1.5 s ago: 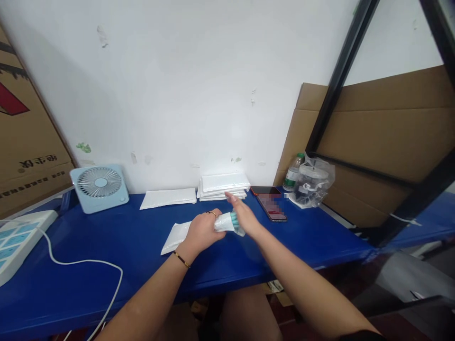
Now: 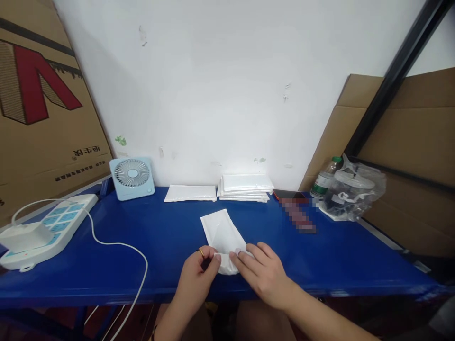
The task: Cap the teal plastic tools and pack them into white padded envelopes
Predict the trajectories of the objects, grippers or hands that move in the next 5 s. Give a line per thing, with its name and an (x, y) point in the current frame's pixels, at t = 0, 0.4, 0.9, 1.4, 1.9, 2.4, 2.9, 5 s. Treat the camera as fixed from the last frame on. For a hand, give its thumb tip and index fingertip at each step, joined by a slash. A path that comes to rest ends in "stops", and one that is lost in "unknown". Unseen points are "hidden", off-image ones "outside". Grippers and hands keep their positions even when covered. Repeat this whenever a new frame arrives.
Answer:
white padded envelope: (225, 241) (197, 178) (191, 187) stops
white padded envelope: (247, 182) (247, 182) (247, 182) (241, 184) (227, 225) (234, 220) (234, 222) hidden
left hand: (219, 255)/(218, 262) (185, 245)/(186, 234) (187, 244)/(188, 235) (204, 240)/(201, 224) (228, 243)/(222, 213) (225, 222)/(231, 211) (211, 230)/(227, 213) unknown
right hand: (244, 266)/(229, 257) (217, 179)/(216, 180) (211, 185)/(214, 172) (248, 186)/(246, 185) (242, 215)/(238, 208) (254, 208)/(251, 197) (256, 215)/(255, 206) (250, 230)/(244, 220)

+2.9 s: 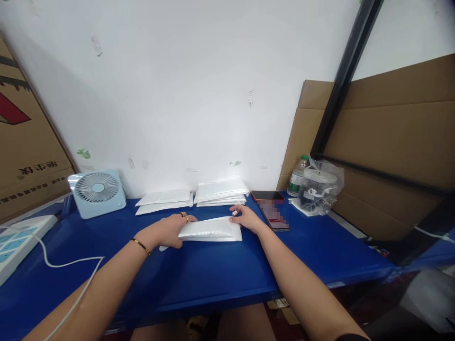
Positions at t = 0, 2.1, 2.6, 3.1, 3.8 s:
white padded envelope: (206, 230) hidden (157, 216) (146, 226) (146, 226)
pile of teal plastic tools: hidden (203, 235) (200, 239) (213, 235) (213, 235)
teal plastic tool: hidden (174, 232) (174, 232) (187, 230) (207, 217)
right hand: (230, 220)/(230, 211) (222, 237)/(217, 227) (220, 242)/(214, 229) (238, 225)/(236, 224) (231, 218)/(230, 217)

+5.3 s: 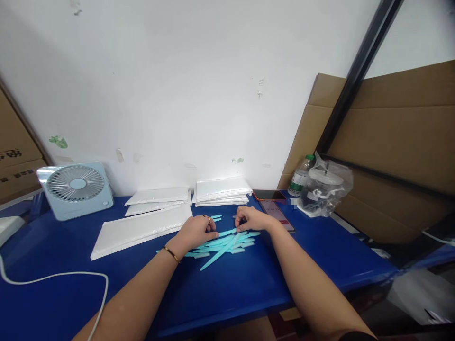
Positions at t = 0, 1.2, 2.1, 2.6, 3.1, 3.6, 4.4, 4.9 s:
left hand: (217, 233)/(213, 232) (208, 225)/(207, 223) (208, 228)/(206, 229) (223, 229)/(218, 234) (207, 223)/(206, 225) (221, 233)/(217, 236) (216, 232)/(213, 237) (221, 246)/(216, 242)
right hand: (237, 233)/(237, 228) (240, 219)/(241, 217) (236, 226)/(237, 224) (258, 243)/(253, 235) (244, 226)/(244, 220) (240, 236)/(239, 232) (243, 233)/(241, 233) (241, 253)/(239, 246)

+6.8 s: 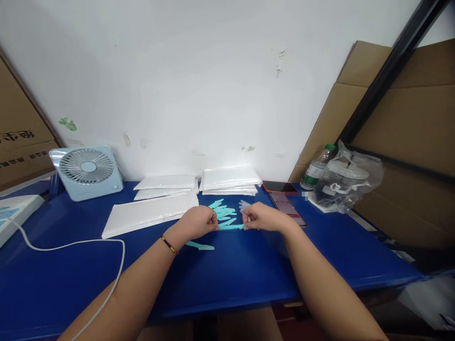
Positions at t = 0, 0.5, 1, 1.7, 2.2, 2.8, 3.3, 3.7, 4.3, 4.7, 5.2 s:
pile of teal plastic tools: (223, 212) (223, 212) (223, 212) (223, 212) (220, 218) (217, 232) stops
teal plastic tool: (226, 227) (214, 227) hidden hidden hidden hidden hidden hidden hidden hidden hidden
teal plastic tool: (196, 245) (196, 245) (212, 227) (210, 207) hidden hidden hidden hidden hidden hidden hidden
teal plastic tool: hidden hidden hidden hidden hidden (217, 219) (216, 209) stops
left hand: (220, 229)/(216, 230) (209, 222)/(208, 216) (203, 240)/(202, 238) (211, 209)/(209, 211) (222, 223)/(221, 210) (212, 220)/(212, 222) (214, 209)/(213, 213) (216, 210)/(214, 214) (216, 217)/(215, 215) (216, 220)/(213, 221) (218, 216)/(215, 217)
right hand: (245, 230)/(246, 228) (249, 211)/(248, 211) (226, 231)/(221, 224) (246, 200)/(243, 198) (252, 197)/(249, 199) (245, 201)/(246, 202) (241, 200)/(238, 199) (237, 197)/(239, 201) (243, 209)/(243, 208) (244, 214)/(241, 211) (236, 214)/(234, 215)

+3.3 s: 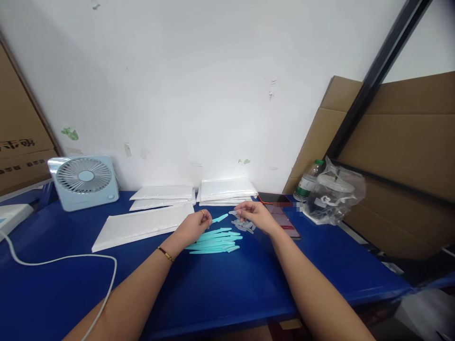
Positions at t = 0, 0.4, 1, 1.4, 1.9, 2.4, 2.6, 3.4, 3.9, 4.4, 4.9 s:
left hand: (212, 220)/(210, 224) (214, 221)/(212, 225) (213, 228)/(212, 226) (213, 231)/(210, 233) (216, 227)/(212, 229) (215, 233)/(211, 232) (212, 232)/(210, 235) (211, 224)/(208, 227) (210, 234)/(209, 237) (210, 225)/(207, 228) (213, 224)/(211, 226)
right hand: (238, 212)/(235, 211) (235, 208)/(236, 212) (240, 220)/(240, 219) (241, 225)/(238, 223) (233, 226)/(232, 226) (242, 229)/(241, 226) (242, 232)/(243, 230) (234, 227)/(235, 226) (249, 231)/(248, 228) (238, 222)/(236, 224) (231, 221)/(227, 222)

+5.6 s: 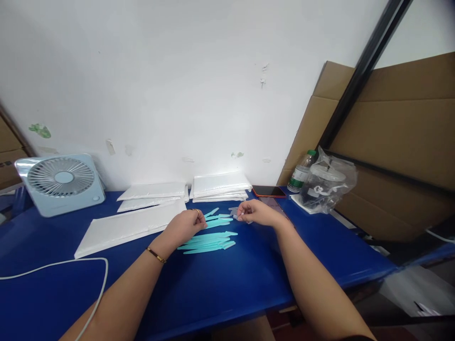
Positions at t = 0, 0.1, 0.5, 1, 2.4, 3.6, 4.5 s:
left hand: (206, 225)/(203, 227) (206, 224)/(202, 226) (206, 220)/(205, 218) (207, 235)/(206, 236) (204, 221)/(204, 218) (209, 231)/(206, 235) (209, 221)/(208, 219)
right hand: (239, 220)/(239, 219) (238, 221)/(238, 219) (232, 221)/(226, 216) (251, 224)/(249, 222) (231, 215)/(229, 210) (239, 215)/(239, 215) (233, 211)/(231, 209)

